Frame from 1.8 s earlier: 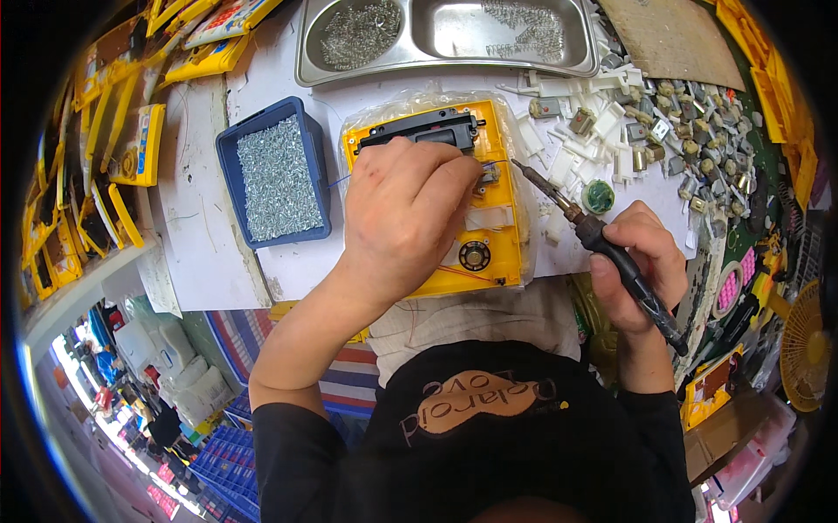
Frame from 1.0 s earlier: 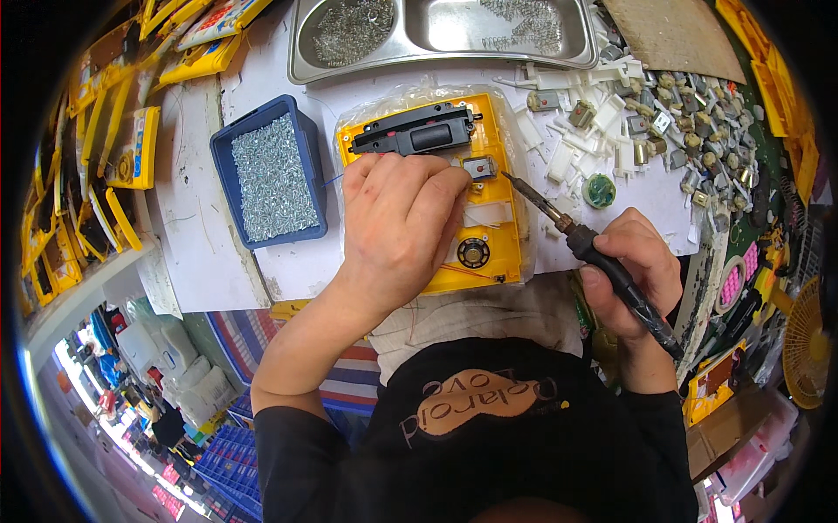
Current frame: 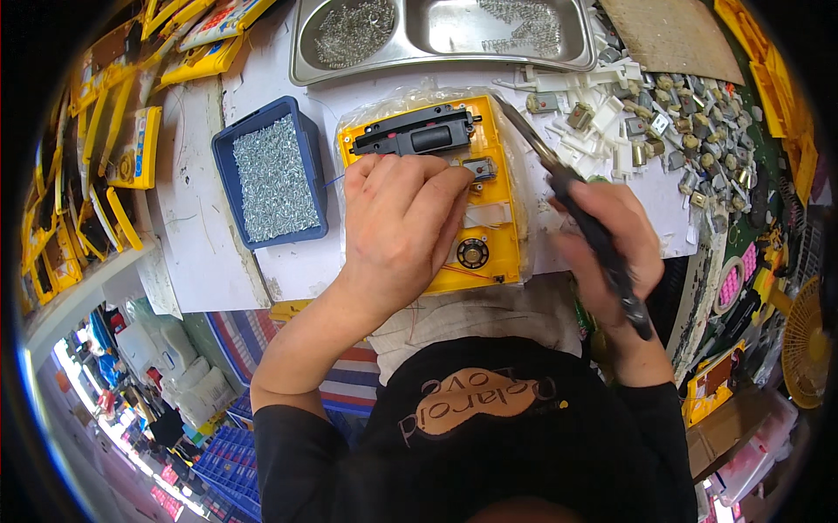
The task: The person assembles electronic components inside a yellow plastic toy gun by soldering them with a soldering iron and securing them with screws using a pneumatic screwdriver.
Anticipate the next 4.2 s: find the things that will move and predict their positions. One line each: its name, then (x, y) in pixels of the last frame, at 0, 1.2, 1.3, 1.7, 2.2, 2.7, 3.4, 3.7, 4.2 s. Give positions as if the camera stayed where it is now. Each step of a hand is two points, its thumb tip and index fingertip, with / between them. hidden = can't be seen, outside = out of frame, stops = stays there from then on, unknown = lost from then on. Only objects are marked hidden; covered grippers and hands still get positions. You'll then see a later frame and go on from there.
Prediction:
black soldering iron: (579, 209) (602, 249) (598, 252) (589, 256) (582, 255) (587, 256) stops
right hand: (551, 234)/(570, 190) (588, 257)/(608, 239) (585, 263)/(601, 245) (574, 264)/(588, 244) (568, 262)/(581, 242) (574, 266)/(588, 242) (582, 265)/(598, 240) (578, 268)/(596, 245) (576, 269)/(593, 246)

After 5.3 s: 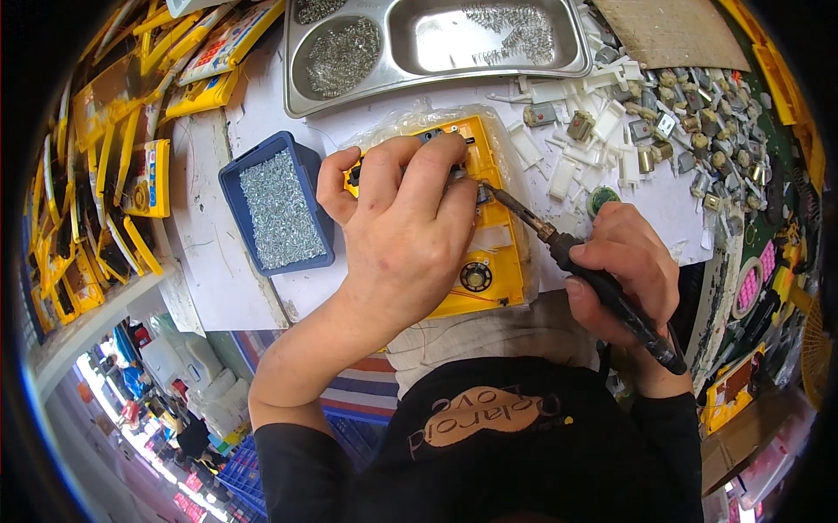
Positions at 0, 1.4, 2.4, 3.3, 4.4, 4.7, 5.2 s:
black soldering iron: (580, 263) (614, 258) (598, 261) (586, 251) (447, 154) stops
thin red and blue wire pair: hidden (362, 199) (388, 181) (402, 198) (417, 186) stops
left hand: (450, 199)/(462, 185) (350, 217)/(343, 186) (368, 204)/(356, 190) (412, 202)/(406, 194) (415, 194)/(426, 196) (417, 197)/(427, 196) (410, 195)/(414, 191)
right hand: (565, 270)/(577, 248) (599, 270)/(618, 245) (588, 277)/(605, 247) (565, 278)/(585, 236) (426, 189)/(385, 124) (433, 188)/(389, 130) (428, 188)/(394, 127)

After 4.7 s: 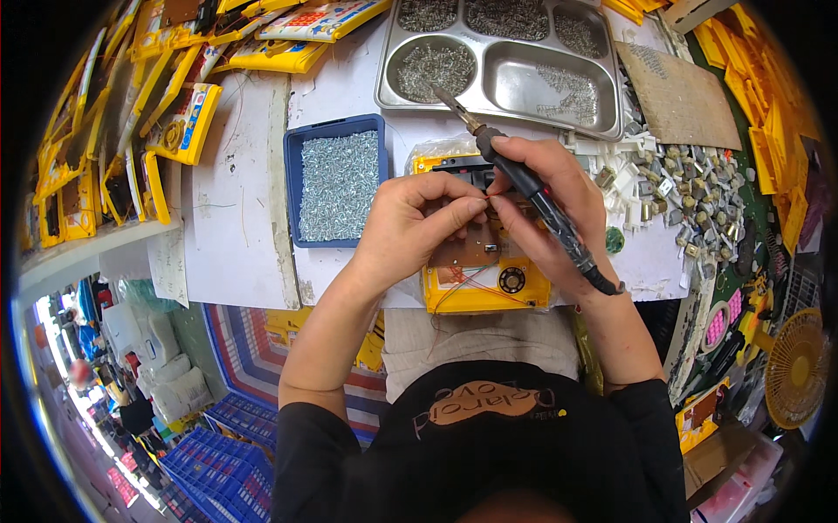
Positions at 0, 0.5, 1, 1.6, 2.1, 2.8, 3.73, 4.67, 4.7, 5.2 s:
black soldering iron: (521, 178) (521, 178) (525, 179) (600, 260) (573, 262) (566, 262) (576, 257) (572, 248) (573, 248) (581, 255)
right hand: (501, 198)/(495, 143) (494, 198)/(498, 143) (498, 201)/(506, 146) (582, 272)/(602, 238) (557, 271)/(570, 248) (551, 270)/(560, 251) (565, 266)/(575, 240) (559, 256)/(567, 227) (560, 256)/(568, 226) (571, 270)/(582, 236)

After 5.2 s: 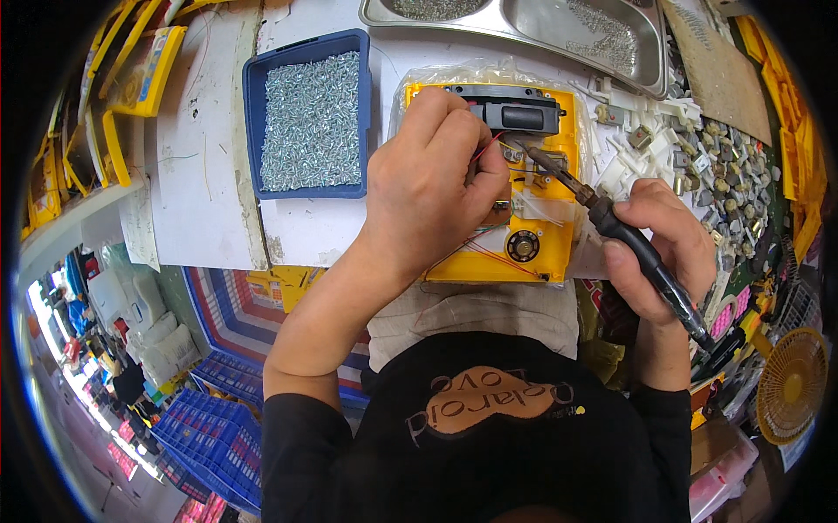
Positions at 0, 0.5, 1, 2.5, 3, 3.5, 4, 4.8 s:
black soldering iron: (617, 229) (638, 240) (667, 229) (626, 293) (626, 292) (642, 295) (634, 298) (632, 289)
thin red and blue wire pair: (483, 146) (483, 146) (467, 141) stops
left hand: (483, 143)/(478, 145) (482, 142)/(476, 142) (516, 226)/(539, 208) (496, 229)/(511, 220) (497, 230)/(511, 222) (498, 234)/(512, 225) (499, 238)/(520, 229) (494, 239)/(519, 228)
right hand: (601, 244)/(621, 206) (620, 258)/(645, 217) (650, 273)/(677, 214) (606, 296)/(613, 272) (608, 298)/(615, 272) (629, 302)/(639, 275) (617, 304)/(626, 279) (611, 298)/(620, 268)

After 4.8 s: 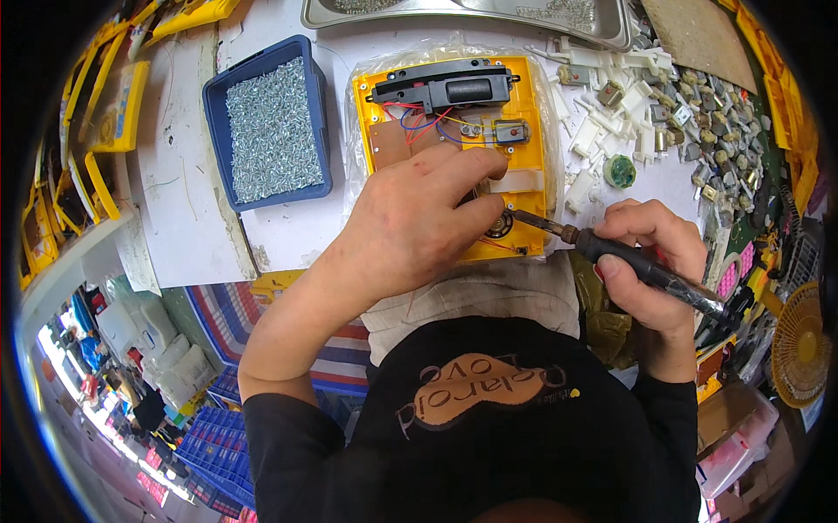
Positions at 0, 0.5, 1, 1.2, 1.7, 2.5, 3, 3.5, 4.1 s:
black soldering iron: (617, 255) (625, 259) (788, 283) (797, 332) (792, 261) stops
left hand: (470, 219)/(491, 204) (469, 219)/(485, 203) (424, 214)/(441, 189) (396, 207)/(406, 190) (361, 223)/(370, 209) (459, 172)/(475, 153) (487, 156)/(489, 147) (481, 134)/(491, 117) (486, 122)/(500, 115)
right hand: (598, 267)/(604, 234) (613, 272)/(620, 237) (786, 299)/(785, 281) (798, 334)/(796, 335) (780, 262)/(772, 239) (517, 133)/(545, 131) (527, 134)/(545, 132) (524, 132)/(547, 146) unknown

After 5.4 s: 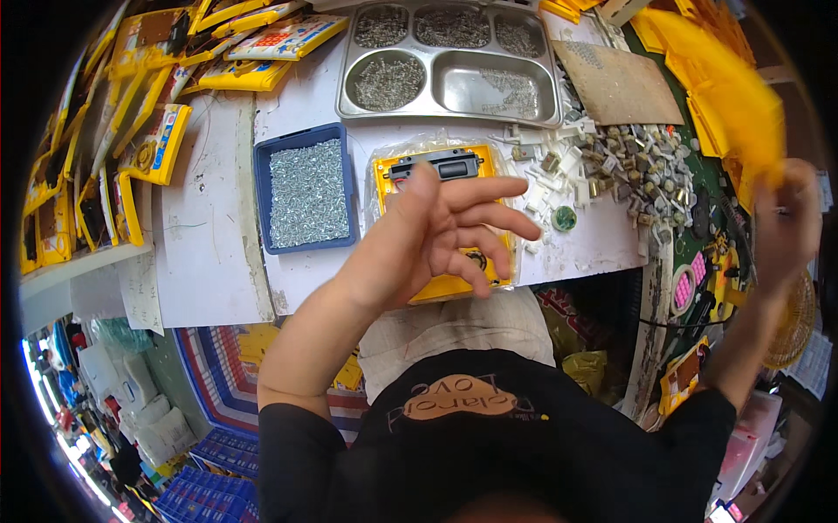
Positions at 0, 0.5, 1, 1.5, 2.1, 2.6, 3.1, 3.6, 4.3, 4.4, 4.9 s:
yellow plastic back cover: hidden (444, 199) (441, 221) (437, 221) (443, 218) (429, 219) stops
left hand: (416, 161)/(509, 190) (417, 202)/(386, 153) (418, 231)/(366, 172) (406, 265)/(371, 216) (377, 279)/(371, 228) (303, 214)/(296, 215) (303, 217)/(298, 214) (383, 190)/(373, 185) (389, 187)/(380, 184) (385, 191)/(375, 188) (311, 220)/(302, 219)

